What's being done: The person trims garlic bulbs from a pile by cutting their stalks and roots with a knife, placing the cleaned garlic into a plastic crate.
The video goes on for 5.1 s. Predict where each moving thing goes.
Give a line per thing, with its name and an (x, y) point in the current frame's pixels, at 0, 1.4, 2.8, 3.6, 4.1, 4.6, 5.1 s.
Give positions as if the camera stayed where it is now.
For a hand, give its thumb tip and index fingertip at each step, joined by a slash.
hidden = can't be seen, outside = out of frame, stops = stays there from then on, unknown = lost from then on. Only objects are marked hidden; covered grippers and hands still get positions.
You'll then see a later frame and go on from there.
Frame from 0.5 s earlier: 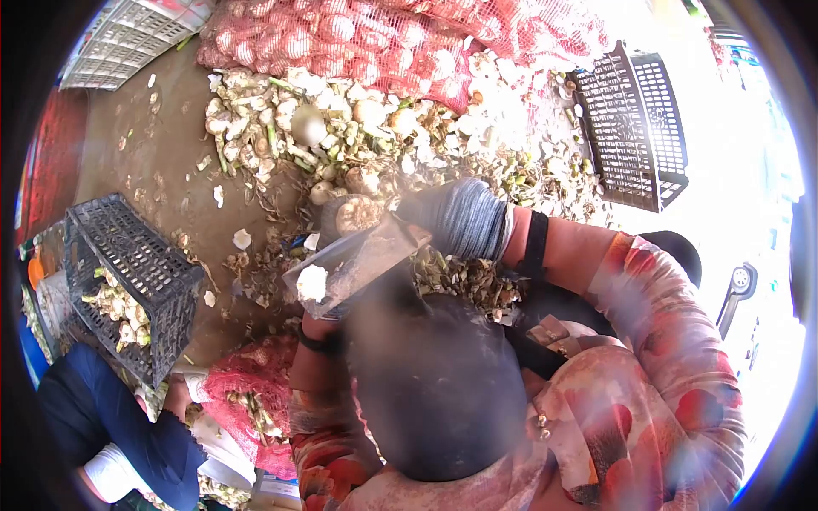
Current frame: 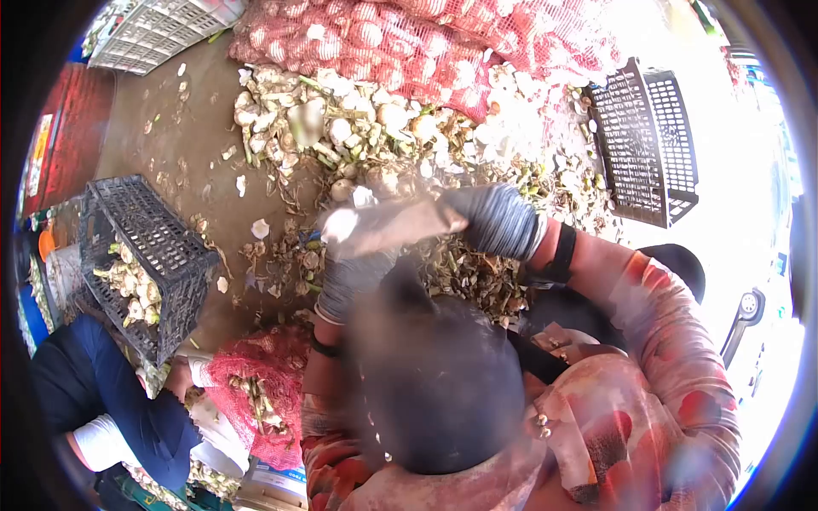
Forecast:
cleaver knife: (396, 225) (420, 177) (438, 150) (401, 213) (350, 164) (390, 156) (376, 243)
garlic bulb: hidden (353, 205) (367, 233) hidden hidden hidden hidden
garlic bulb: hidden hidden (378, 180) (382, 183) (385, 208) (359, 191) (373, 206)
left hand: (376, 252)/(367, 225) (354, 225)/(347, 224) (372, 246)/(356, 216) (351, 199)/(346, 186) (399, 223)/(384, 194) (379, 212)/(375, 176) (379, 246)/(373, 222)
right hand: (457, 221)/(446, 209) (444, 199)/(446, 192) (481, 176)/(480, 166) (456, 217)/(459, 207) (406, 209)/(415, 184) (405, 201)/(412, 188) (450, 231)/(439, 215)

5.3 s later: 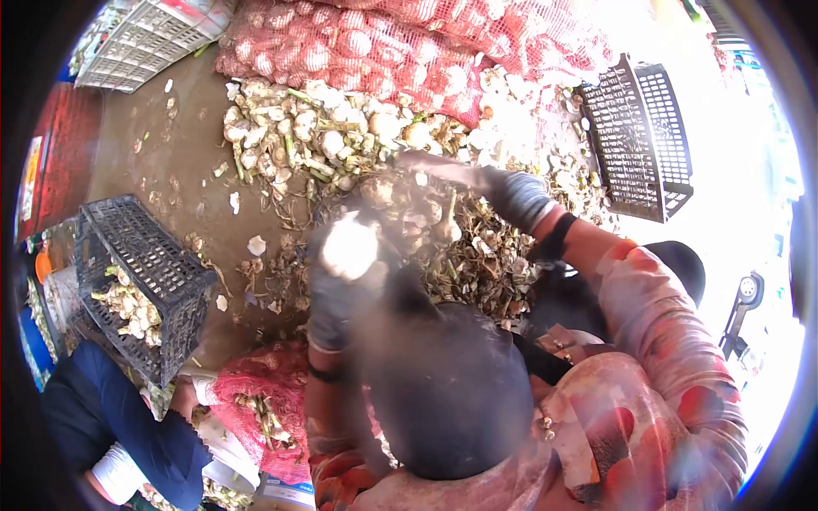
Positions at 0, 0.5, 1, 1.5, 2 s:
cleaver knife: (437, 167) (444, 172) (378, 223) (399, 127) (376, 221)
garlic bulb: (378, 193) (384, 189) (387, 243) (378, 222) (364, 196)
left hand: (355, 251)/(330, 228) (390, 203)/(358, 173) (383, 237)/(375, 214) (404, 224)/(384, 193) (376, 237)/(366, 212)
right hand: (481, 193)/(482, 189) (477, 199)/(485, 183) (439, 232)/(442, 220) (412, 210)/(416, 197) (446, 219)/(445, 204)

